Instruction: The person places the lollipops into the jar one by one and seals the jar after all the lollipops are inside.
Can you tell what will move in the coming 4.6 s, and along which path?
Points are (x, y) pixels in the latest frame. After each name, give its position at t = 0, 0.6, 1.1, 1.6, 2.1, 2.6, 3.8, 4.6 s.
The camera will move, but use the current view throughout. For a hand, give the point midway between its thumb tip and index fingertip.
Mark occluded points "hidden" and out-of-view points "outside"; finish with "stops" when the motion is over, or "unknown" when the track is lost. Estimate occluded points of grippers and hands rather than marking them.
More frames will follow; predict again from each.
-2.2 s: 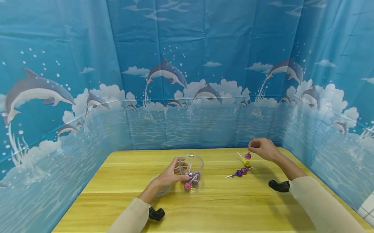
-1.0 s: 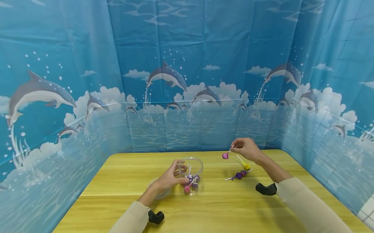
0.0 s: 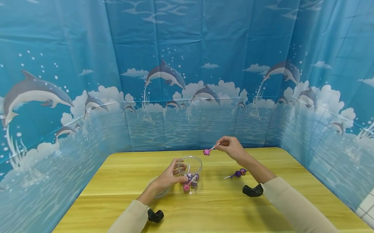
pink lollipop: (208, 151) (193, 157) (191, 167) (193, 173) (195, 176) stops
right hand: (221, 147) (207, 152) (201, 161) (199, 166) (198, 164) (207, 158) (243, 151) (243, 154)

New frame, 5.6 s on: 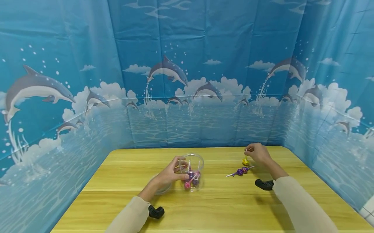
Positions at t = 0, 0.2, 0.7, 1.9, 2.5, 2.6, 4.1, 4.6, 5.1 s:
yellow lollipop: (245, 161) (245, 159) (241, 150) (219, 147) (204, 150) (202, 152) (198, 178) stops
right hand: (250, 152) (250, 151) (251, 145) (231, 142) (216, 144) (213, 145) (202, 159) (210, 157) (228, 156)

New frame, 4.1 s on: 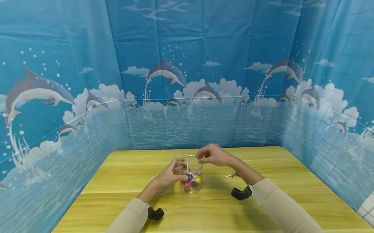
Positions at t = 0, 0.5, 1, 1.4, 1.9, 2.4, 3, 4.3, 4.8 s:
purple lollipop: (245, 170) (245, 170) (245, 170) (245, 170) (245, 170) (245, 170) (243, 167) (231, 153) (214, 149)
right hand: (202, 160) (210, 158) (228, 156) (239, 155) (246, 157) (255, 161) (256, 168) (246, 154) (229, 149)

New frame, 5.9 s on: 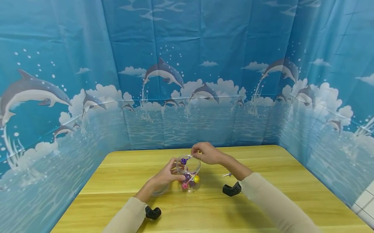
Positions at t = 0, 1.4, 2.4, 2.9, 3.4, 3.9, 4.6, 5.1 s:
dark purple lollipop: (228, 174) (228, 174) (228, 174) (233, 174) (238, 173) (228, 167) (220, 161) (211, 156)
right hand: (197, 156) (208, 154) (227, 174) (228, 175) (232, 166) (237, 160) (232, 154) (223, 147)

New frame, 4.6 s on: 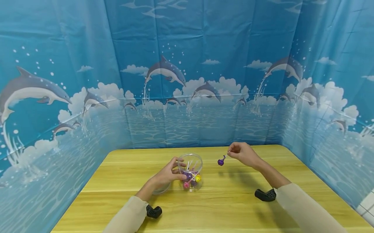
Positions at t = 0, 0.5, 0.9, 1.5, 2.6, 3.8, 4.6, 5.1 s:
dark purple lollipop: (221, 161) (213, 155) (201, 152) (191, 165) hidden hidden hidden hidden
clear plastic jar lid: (160, 184) (160, 184) (160, 184) (160, 184) (160, 184) (158, 183) (165, 169) (168, 158)
left hand: (191, 168) (191, 168) (191, 168) (191, 168) (185, 165) (164, 182) (172, 166) (175, 154)
right hand: (234, 154) (225, 147) (214, 144) (199, 156) (199, 156) (196, 165) stops

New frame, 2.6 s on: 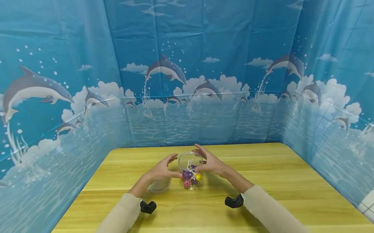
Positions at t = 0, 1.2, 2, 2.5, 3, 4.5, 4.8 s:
clear plastic jar lid: (160, 183) (159, 182) (166, 167) (169, 157) (171, 154) (192, 159) (192, 160)
left hand: (185, 163) (165, 180) (172, 164) (175, 153) (178, 150) (202, 159) (203, 161)
right hand: (199, 155) (196, 164) (197, 165) stops

